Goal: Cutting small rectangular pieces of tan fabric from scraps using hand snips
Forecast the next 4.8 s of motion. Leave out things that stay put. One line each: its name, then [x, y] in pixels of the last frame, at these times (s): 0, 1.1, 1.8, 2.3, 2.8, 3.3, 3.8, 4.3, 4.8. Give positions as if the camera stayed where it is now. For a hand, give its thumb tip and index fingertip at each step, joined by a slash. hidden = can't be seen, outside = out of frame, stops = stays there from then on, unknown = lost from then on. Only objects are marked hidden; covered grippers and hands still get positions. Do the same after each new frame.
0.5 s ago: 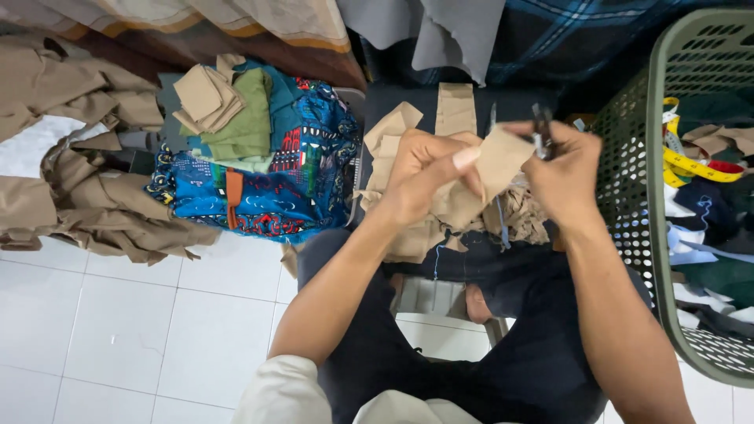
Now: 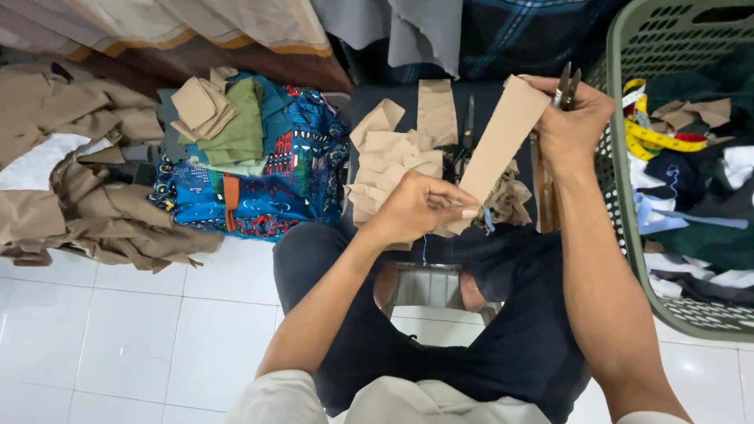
hand snips: [567, 90] [475, 150] [425, 180] [475, 148] [523, 145] [574, 131] [541, 133] [544, 132] [559, 141]
short wide tan fabric strip: [504, 139] [457, 235] [459, 272] [440, 281] stops
long narrow tan fabric strip: hidden hidden hidden [438, 175] [448, 125] [427, 95] [472, 134] [468, 136] [432, 112]
left hand: [475, 213]/[481, 199] [441, 247]/[441, 244] [451, 268]/[448, 262] [439, 164]/[446, 168] [427, 102]/[432, 98] [329, 49]/[338, 47] [480, 148]/[477, 143] [474, 143]/[462, 130] [370, 69]/[353, 70]
right hand: [511, 83]/[529, 75] [471, 180]/[469, 173] [420, 185]/[419, 172] [446, 172]/[448, 160] [476, 162]/[483, 169] [525, 144]/[531, 149] [490, 143]/[490, 145] [493, 138]/[493, 146] [513, 172]/[515, 167]

